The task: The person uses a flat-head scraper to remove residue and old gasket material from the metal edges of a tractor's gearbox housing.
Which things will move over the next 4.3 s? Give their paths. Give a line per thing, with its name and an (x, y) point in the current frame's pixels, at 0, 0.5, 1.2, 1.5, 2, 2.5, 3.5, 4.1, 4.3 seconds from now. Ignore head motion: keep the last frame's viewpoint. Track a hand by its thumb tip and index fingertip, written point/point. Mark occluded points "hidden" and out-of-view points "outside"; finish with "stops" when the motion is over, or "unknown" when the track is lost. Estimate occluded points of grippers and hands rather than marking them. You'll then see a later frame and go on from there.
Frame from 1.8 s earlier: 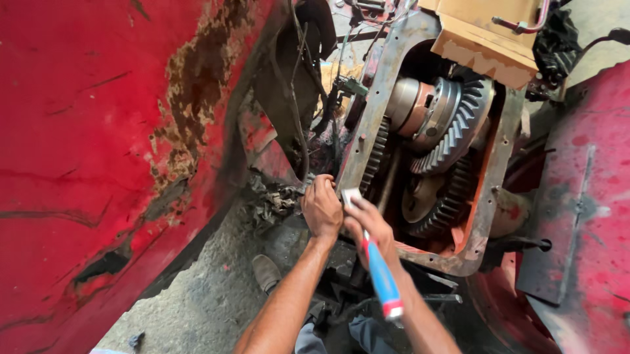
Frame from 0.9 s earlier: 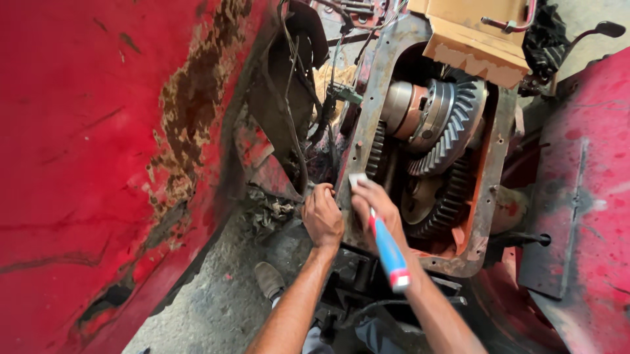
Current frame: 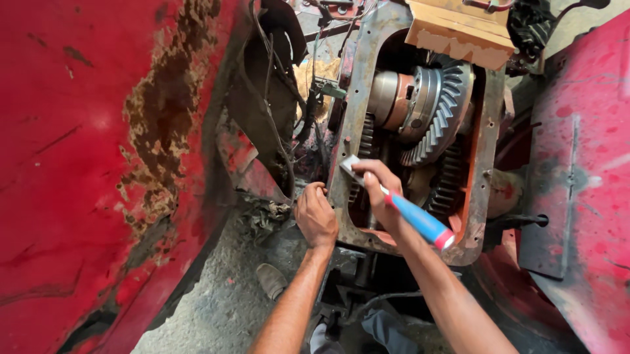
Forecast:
flat scraper with blue and red handle: (394, 200) (395, 196) (375, 199) (366, 203) (359, 196) (357, 197) (387, 187) (393, 185) (394, 172)
dark gray rag: (300, 187) (301, 189) (300, 188) (301, 188) (300, 186) (303, 189) (306, 180) (273, 148) (254, 129)
left hand: (320, 190)/(323, 186) (320, 187)/(322, 185) (320, 188)/(323, 185) (321, 188)/(323, 184) (322, 189)/(325, 185) (322, 189)/(324, 185) (324, 185)/(326, 182) (366, 219)/(367, 209) (355, 116)/(345, 117)
right hand: (368, 178)/(359, 172) (366, 170)/(354, 169) (356, 164)/(346, 160) (352, 166)/(343, 159) (349, 169)/(342, 158) (348, 159)/(341, 149) (378, 152)/(368, 150) stops

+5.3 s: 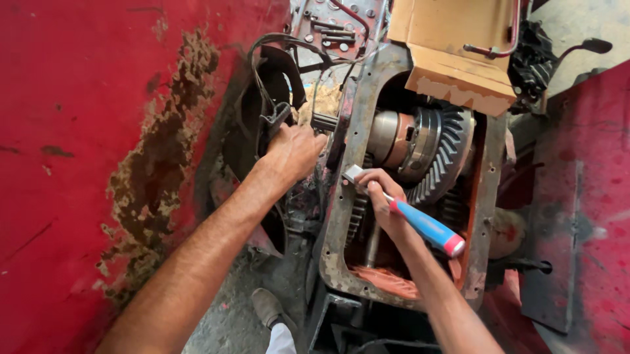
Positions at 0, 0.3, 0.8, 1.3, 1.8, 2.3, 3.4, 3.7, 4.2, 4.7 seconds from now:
flat scraper with blue and red handle: (401, 207) (403, 200) (410, 209) (399, 202) (391, 221) (393, 211) (408, 143) (399, 119) (379, 109) (360, 118)
dark gray rag: (276, 122) (276, 120) (277, 119) (271, 114) (268, 114) (266, 111) (271, 109) (269, 108) stops
right hand: (373, 189)/(365, 190) (374, 185)/(366, 188) (376, 185)/(367, 188) (377, 183)/(369, 185) (369, 184)/(357, 183) (374, 192)/(364, 193) (379, 140)/(379, 136) (378, 110)/(382, 112) (361, 100)/(364, 103) (339, 108)/(343, 110)

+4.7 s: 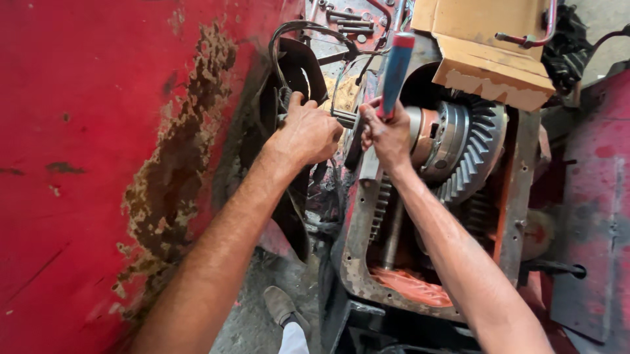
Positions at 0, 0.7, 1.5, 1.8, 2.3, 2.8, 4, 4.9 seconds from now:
flat scraper with blue and red handle: (385, 112) (391, 104) (421, 113) (417, 126) (417, 149) (417, 150) (391, 122) (386, 113)
right hand: (363, 102)/(366, 104) (373, 98)/(378, 105) (400, 107)/(404, 115) (400, 116)/(406, 123) (400, 132)/(406, 140) (399, 140)/(404, 149) (386, 100)/(380, 116) (377, 98)/(375, 108)

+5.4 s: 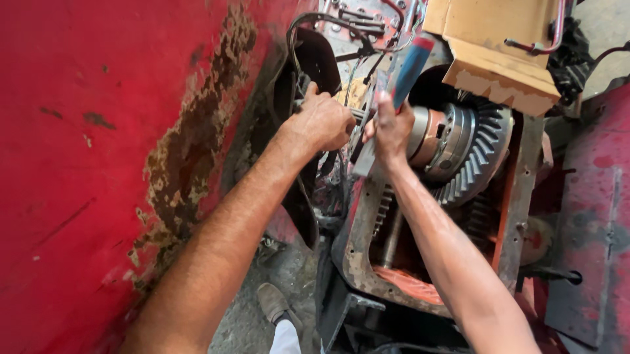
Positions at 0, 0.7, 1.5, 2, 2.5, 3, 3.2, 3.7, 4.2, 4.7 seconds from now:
flat scraper with blue and red handle: (393, 108) (387, 114) (398, 116) (396, 106) (445, 125) (428, 141) (423, 140) (407, 174) (389, 208) (368, 221)
dark gray rag: (302, 89) (302, 88) (302, 90) (303, 93) (303, 93) (304, 92) (305, 90) (308, 98) (294, 198) (350, 301)
left hand: (337, 137)/(345, 136) (341, 136)/(346, 135) (339, 137)/(344, 138) (339, 137)/(345, 138) (339, 137)/(345, 138) (337, 136)/(345, 136) (337, 138)/(344, 139) (333, 151)/(344, 146) (360, 229)/(360, 233) (355, 306)/(339, 294)
right hand: (384, 93)/(380, 105) (380, 101)/(374, 112) (394, 97)/(391, 114) (390, 94)/(385, 110) (431, 120)/(431, 124) (416, 128)/(414, 135) (411, 129)/(412, 138) (393, 161)/(393, 171) (374, 199)/(372, 199) (347, 208)/(348, 217)

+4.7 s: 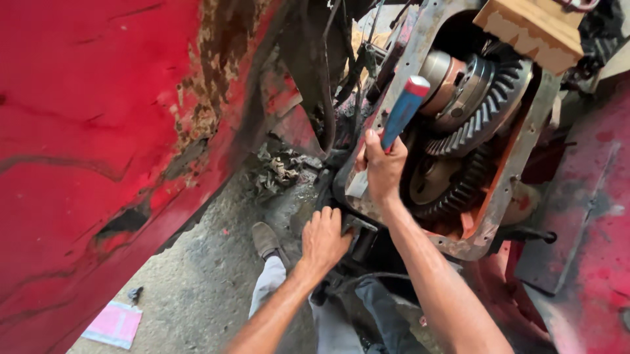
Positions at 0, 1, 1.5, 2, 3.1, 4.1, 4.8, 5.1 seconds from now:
flat scraper with blue and red handle: (386, 145) (393, 154) (437, 180) (392, 278) (393, 265) (384, 245) (385, 204) (417, 181)
dark gray rag: (346, 226) (316, 236) (362, 271) (368, 271) (378, 269) (358, 250) (356, 213) (399, 166)
left hand: (350, 232)/(337, 219) (337, 230)/(317, 212) (367, 236)/(373, 234) (369, 219)/(375, 229) (364, 218)/(378, 221) (364, 204)/(371, 218) (358, 183)/(356, 197) (399, 159)/(398, 156)
right hand: (369, 127)/(367, 138) (380, 136)/(379, 145) (445, 169)/(431, 172) (409, 275)/(398, 256) (384, 257)/(379, 230) (375, 239)/(376, 214) (383, 194)/(393, 174) (413, 174)/(419, 157)

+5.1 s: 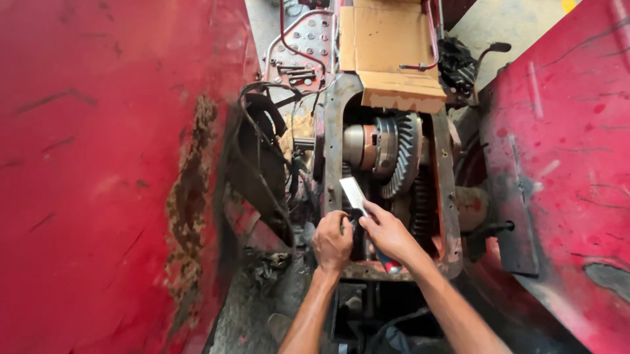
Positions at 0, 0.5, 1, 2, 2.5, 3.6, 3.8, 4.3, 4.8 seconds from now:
flat scraper with blue and red handle: (370, 224) (358, 180) (356, 174) (359, 178) (356, 158) (351, 144) (355, 161) (355, 148) (378, 160)
dark gray rag: (349, 222) (317, 205) (315, 207) (315, 210) (317, 207) (315, 205) (313, 206) (311, 202) (316, 205)
left hand: (347, 218)/(345, 215) (357, 205)/(356, 204) stops
right hand: (364, 222)/(363, 205) (350, 174)/(348, 165) (348, 168)/(346, 160) (347, 161)/(345, 152) (353, 158)/(351, 152) (341, 135)/(340, 126) (346, 147)/(344, 138) (347, 137)/(343, 131) (377, 166)/(371, 148)

